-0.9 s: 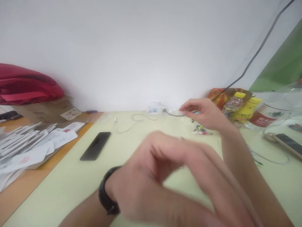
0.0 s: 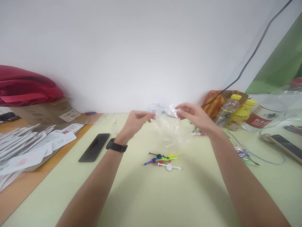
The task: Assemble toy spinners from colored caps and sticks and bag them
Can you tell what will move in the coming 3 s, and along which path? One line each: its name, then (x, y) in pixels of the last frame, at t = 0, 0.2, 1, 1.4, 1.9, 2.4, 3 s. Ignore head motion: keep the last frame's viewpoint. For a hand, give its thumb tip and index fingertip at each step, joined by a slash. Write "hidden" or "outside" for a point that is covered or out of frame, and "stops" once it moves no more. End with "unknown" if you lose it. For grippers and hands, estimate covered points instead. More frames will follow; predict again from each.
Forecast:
clear plastic bag: (170, 127) (163, 117) (167, 122) stops
left hand: (154, 114)/(155, 118) (144, 108)/(146, 110) (170, 139)/(163, 111) (162, 136)/(162, 112) (161, 135)/(160, 112) (162, 135)/(162, 111) (166, 137)/(169, 112)
right hand: (178, 112)/(175, 111) (176, 126)/(172, 113) (175, 118)/(168, 113) (178, 120)/(172, 114) (173, 115)/(174, 118) (176, 109)/(173, 117) (174, 111)/(163, 120)

